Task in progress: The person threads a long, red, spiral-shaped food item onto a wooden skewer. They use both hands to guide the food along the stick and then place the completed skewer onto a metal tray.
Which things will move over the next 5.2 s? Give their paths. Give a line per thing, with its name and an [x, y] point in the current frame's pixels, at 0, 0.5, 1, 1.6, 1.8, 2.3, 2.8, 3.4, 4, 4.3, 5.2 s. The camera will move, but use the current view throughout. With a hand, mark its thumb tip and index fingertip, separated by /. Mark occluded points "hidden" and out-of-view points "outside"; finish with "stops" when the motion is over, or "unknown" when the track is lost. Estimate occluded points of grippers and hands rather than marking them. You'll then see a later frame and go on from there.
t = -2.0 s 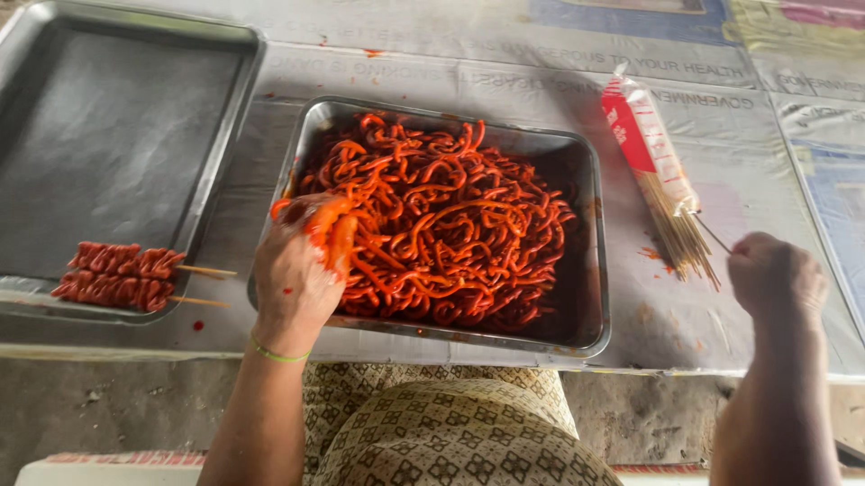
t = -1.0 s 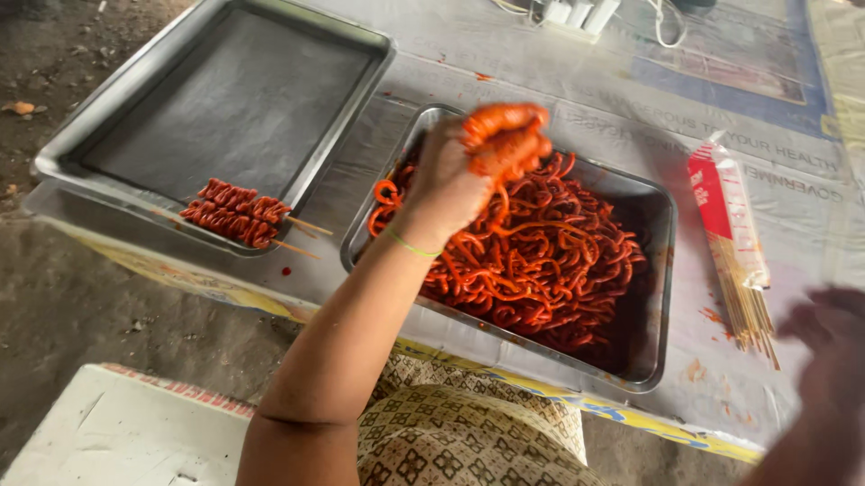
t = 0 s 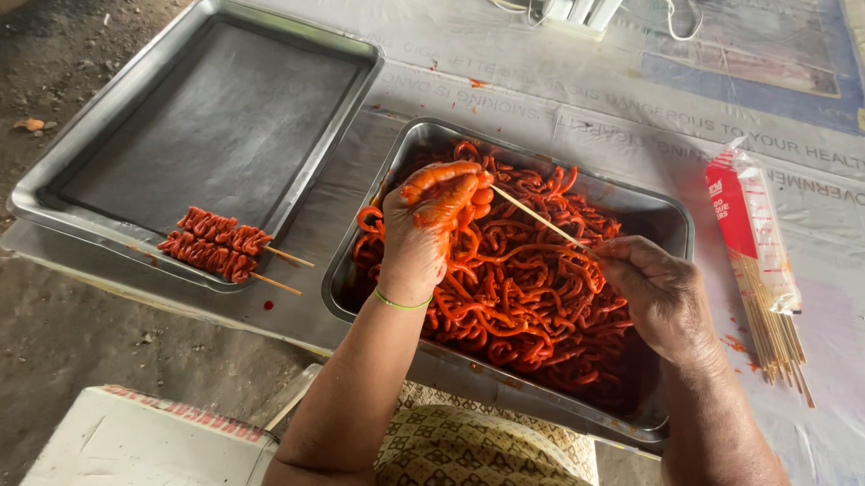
wooden skewer: [543, 221] [544, 224] [548, 227] [563, 201] [554, 214] [550, 222] [551, 224] [565, 219] [561, 224] stops
long red marinated intestine strand: [478, 205] [491, 206] [504, 208] [529, 191] [514, 193] [506, 199] [510, 198] [514, 194] [514, 206] stops
left hand: [468, 177]/[473, 168] [484, 181]/[488, 178] [493, 184]/[502, 180] [506, 201]/[515, 197] [489, 185]/[495, 181] [480, 179]/[484, 173] [496, 187]/[505, 181] [498, 201]/[496, 180] [489, 190]/[495, 175] [497, 195]/[498, 186] [487, 191]/[492, 182]
right hand: [610, 266]/[599, 252] [608, 269]/[598, 255] [598, 270]/[590, 256] [616, 259]/[608, 247] [616, 261]/[611, 244] [605, 258]/[604, 245] [596, 263]/[592, 250] [627, 251]/[620, 239] [624, 256]/[611, 250] [616, 257]/[605, 252] [618, 256]/[615, 243]

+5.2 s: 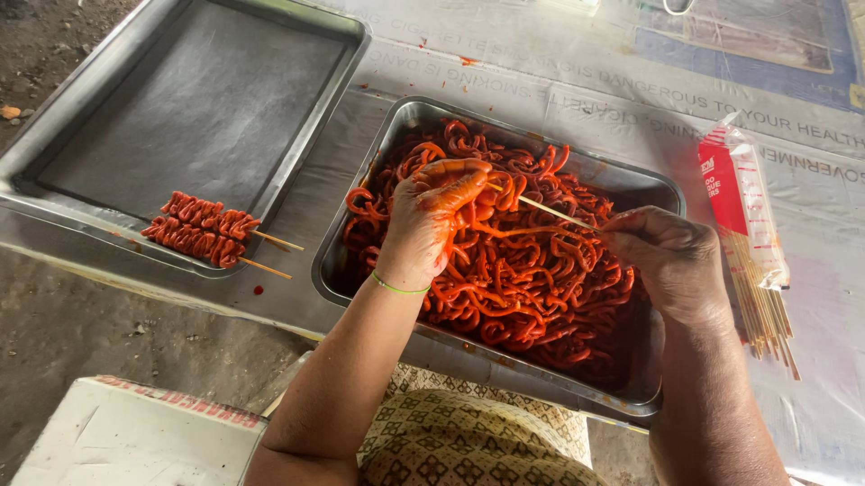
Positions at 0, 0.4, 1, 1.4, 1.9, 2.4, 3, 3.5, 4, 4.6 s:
wooden skewer: [547, 209] [551, 207] [539, 213] [540, 216] [564, 204] [553, 212] [546, 212] [537, 215] [628, 164] [679, 152]
long red marinated intestine strand: [503, 193] [504, 191] [501, 191] [505, 203] [525, 189] [514, 200] [512, 203] [527, 208] [602, 155] [622, 155]
left hand: [477, 175]/[482, 166] [473, 173]/[477, 163] [485, 179]/[498, 171] [502, 191]/[507, 177] [490, 198]/[498, 186] [476, 190]/[480, 173] [495, 197]/[501, 178] [530, 226]/[533, 201] [526, 215]/[528, 206] [439, 209]/[438, 185]
right hand: [611, 239]/[607, 226] [609, 237]/[611, 224] [592, 247]/[592, 237] [592, 249]/[589, 241] [623, 236]/[621, 228] [615, 239]/[617, 228] [607, 241]/[610, 230] [603, 247]/[604, 238] [666, 218]/[666, 214] [693, 218]/[691, 215]

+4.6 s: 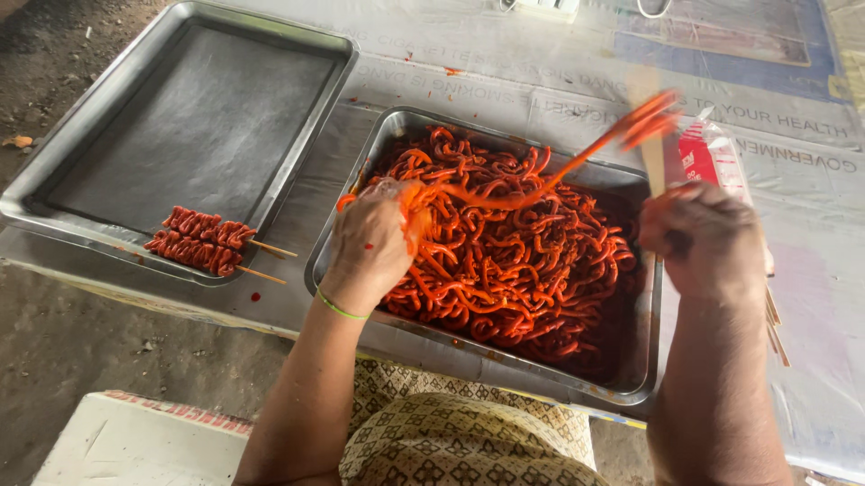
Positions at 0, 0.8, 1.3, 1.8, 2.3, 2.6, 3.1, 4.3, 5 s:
wooden skewer: [651, 146] [534, 211] [537, 219] [535, 215] [532, 208] [534, 216] [534, 217] [538, 214] [527, 211]
long red marinated intestine strand: [595, 150] [511, 204] [508, 212] [508, 208] [508, 198] [506, 210] [505, 208] stops
left hand: [424, 209]/[423, 186] [476, 219]/[491, 208] [450, 200]/[459, 191] [454, 199]/[460, 188] [477, 215]/[482, 201] [452, 200]/[459, 193] [458, 199]/[461, 189] [457, 195]/[461, 184] [482, 203]/[490, 188]
right hand: [669, 208]/[667, 206] [600, 238]/[596, 230] [598, 239]/[602, 228] [597, 238]/[598, 227] [598, 237]/[591, 227] [596, 240]/[596, 230] [593, 241]/[594, 232] [601, 233]/[603, 223] [594, 235]/[596, 224]

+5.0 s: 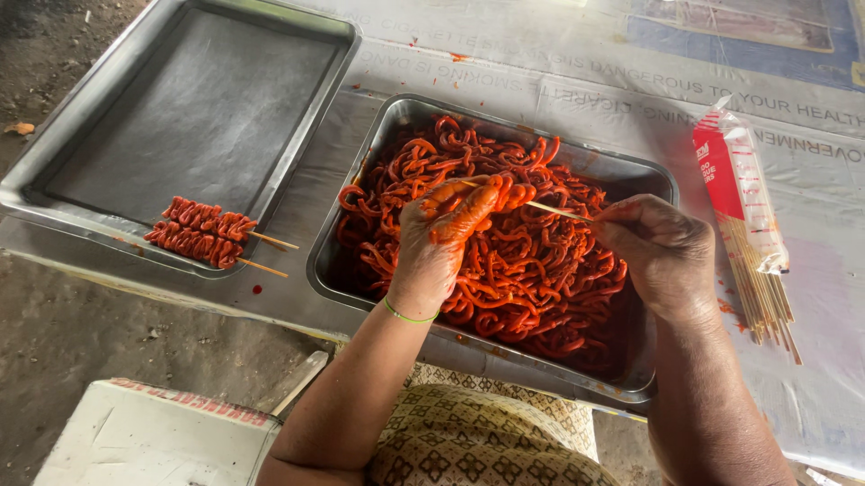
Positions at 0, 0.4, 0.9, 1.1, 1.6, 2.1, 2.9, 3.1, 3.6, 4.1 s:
long red marinated intestine strand: [508, 194] [507, 195] [509, 195] [506, 197] [504, 193] [501, 194] [504, 200] [502, 197] [495, 194] [489, 186]
left hand: [484, 196]/[493, 181] [495, 205]/[506, 193] [462, 189]/[467, 179] [457, 185]/[462, 171] [460, 186]/[463, 171] [476, 192]/[480, 181] [454, 188]/[457, 173] [458, 188]/[460, 172] [465, 184]/[469, 173] [505, 208]/[507, 189]
right hand: [600, 229]/[602, 218] [593, 233]/[589, 232] [607, 231]/[607, 226] [604, 232]/[607, 223] [602, 232]/[606, 224] [596, 232]/[590, 223] [607, 226]/[611, 216] [605, 227]/[612, 217] [591, 235]/[594, 225] [583, 242]/[583, 236]

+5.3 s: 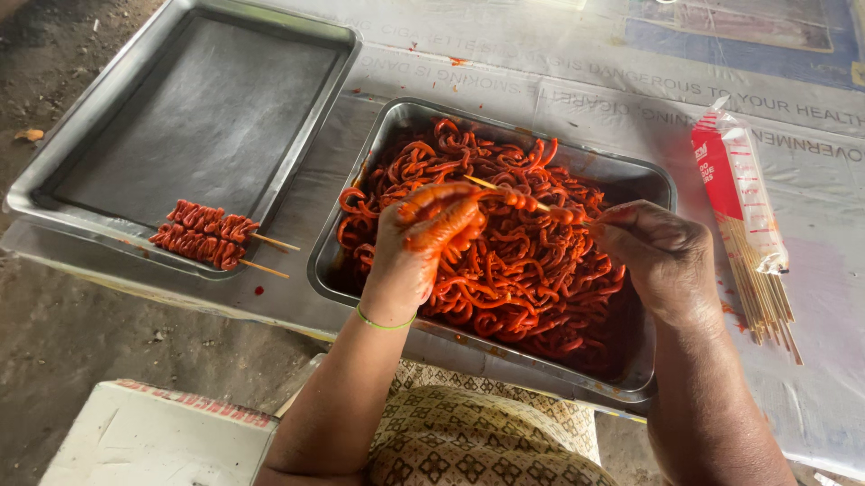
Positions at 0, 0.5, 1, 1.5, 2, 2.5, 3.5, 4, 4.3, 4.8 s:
left hand: [462, 204]/[469, 191] [444, 193]/[449, 178] [451, 194]/[461, 181] [461, 207]/[473, 194] [449, 197]/[455, 182] [455, 190]/[459, 176] [475, 199]/[480, 185] [452, 201]/[461, 190] [448, 194]/[454, 184] [450, 189]/[453, 177]
right hand: [603, 232]/[598, 223] [604, 232]/[608, 223] [597, 235]/[597, 224] [600, 230]/[604, 219] [600, 235]/[609, 226] [597, 235]/[606, 227] [590, 231]/[603, 224] [610, 224]/[614, 216] [611, 228]/[619, 217] [613, 226]/[624, 216]

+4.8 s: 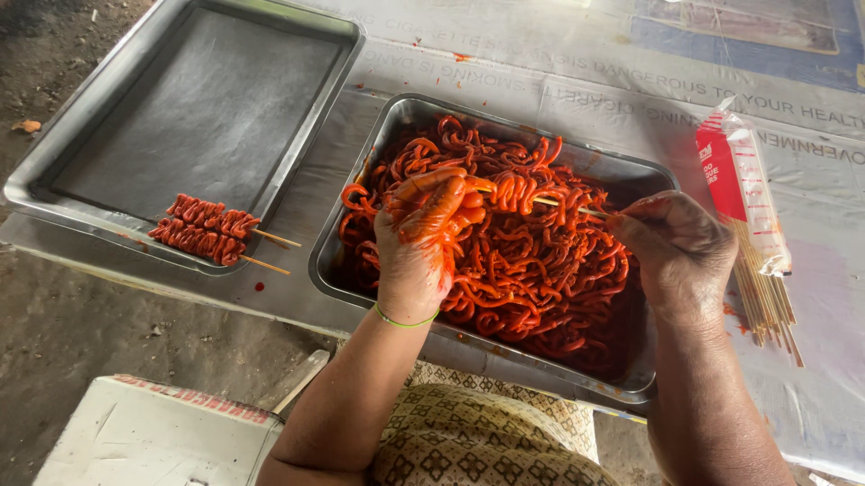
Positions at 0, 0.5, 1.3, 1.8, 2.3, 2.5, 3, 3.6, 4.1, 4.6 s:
wooden skewer: [543, 200] [544, 200] [541, 193] [535, 196] [545, 200] [542, 208] [544, 200] [544, 201] [537, 205] [523, 207]
long red marinated intestine strand: [515, 193] [515, 192] [515, 184] [509, 187] [519, 192] [515, 204] [513, 194] [512, 193] [507, 198] [496, 199]
left hand: [452, 186]/[455, 174] [462, 188]/[457, 175] [444, 173]/[460, 162] [469, 188]/[480, 183] [467, 199]/[473, 183] [452, 190]/[458, 176] [455, 188]/[456, 173] [455, 187]/[453, 173] [464, 187]/[469, 171] [461, 187]/[479, 173]
right hand: [617, 224]/[628, 215] [615, 227]/[626, 217] [612, 223]/[623, 219] [605, 229]/[616, 219] [614, 226]/[626, 213] [611, 229]/[628, 214] [615, 227]/[636, 216] [613, 228]/[633, 218] [601, 228]/[621, 231] [588, 236]/[592, 230]

